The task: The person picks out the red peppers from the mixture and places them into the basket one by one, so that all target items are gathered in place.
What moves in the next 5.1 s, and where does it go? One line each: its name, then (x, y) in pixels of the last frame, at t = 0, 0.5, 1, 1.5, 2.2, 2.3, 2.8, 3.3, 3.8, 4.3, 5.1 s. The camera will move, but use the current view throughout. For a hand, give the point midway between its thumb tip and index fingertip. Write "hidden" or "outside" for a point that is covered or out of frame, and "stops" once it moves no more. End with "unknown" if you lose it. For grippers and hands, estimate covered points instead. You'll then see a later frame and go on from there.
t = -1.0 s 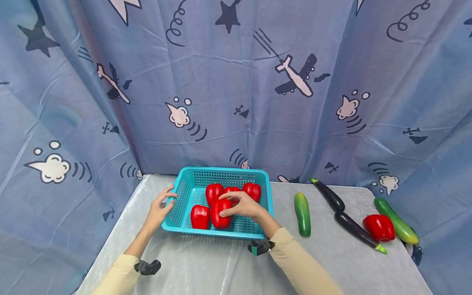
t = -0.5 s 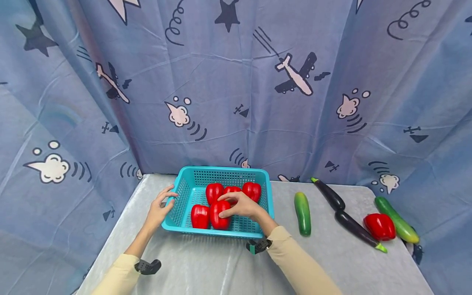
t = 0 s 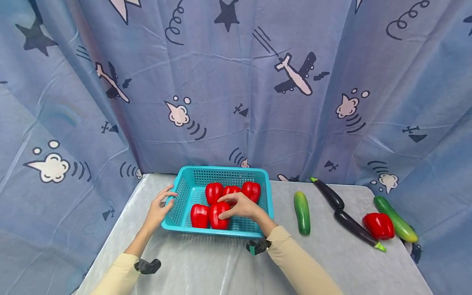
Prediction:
right hand: (227, 208) (227, 209) (228, 208) (233, 204) (258, 196) (264, 196) (292, 198) (322, 203) (345, 210) (372, 210) (386, 208)

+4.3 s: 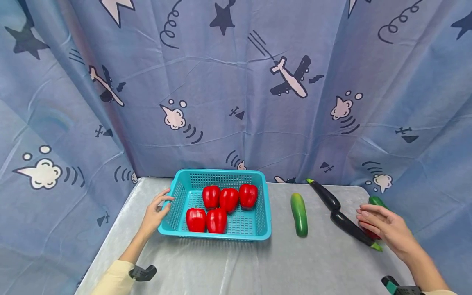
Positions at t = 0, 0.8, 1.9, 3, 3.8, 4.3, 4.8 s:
red bell pepper: (373, 227) (373, 227) (374, 225) (347, 211) (310, 205) (294, 197) (277, 198)
right hand: (368, 210) (381, 208) (381, 215) (356, 203) (320, 200) (304, 191) (287, 189)

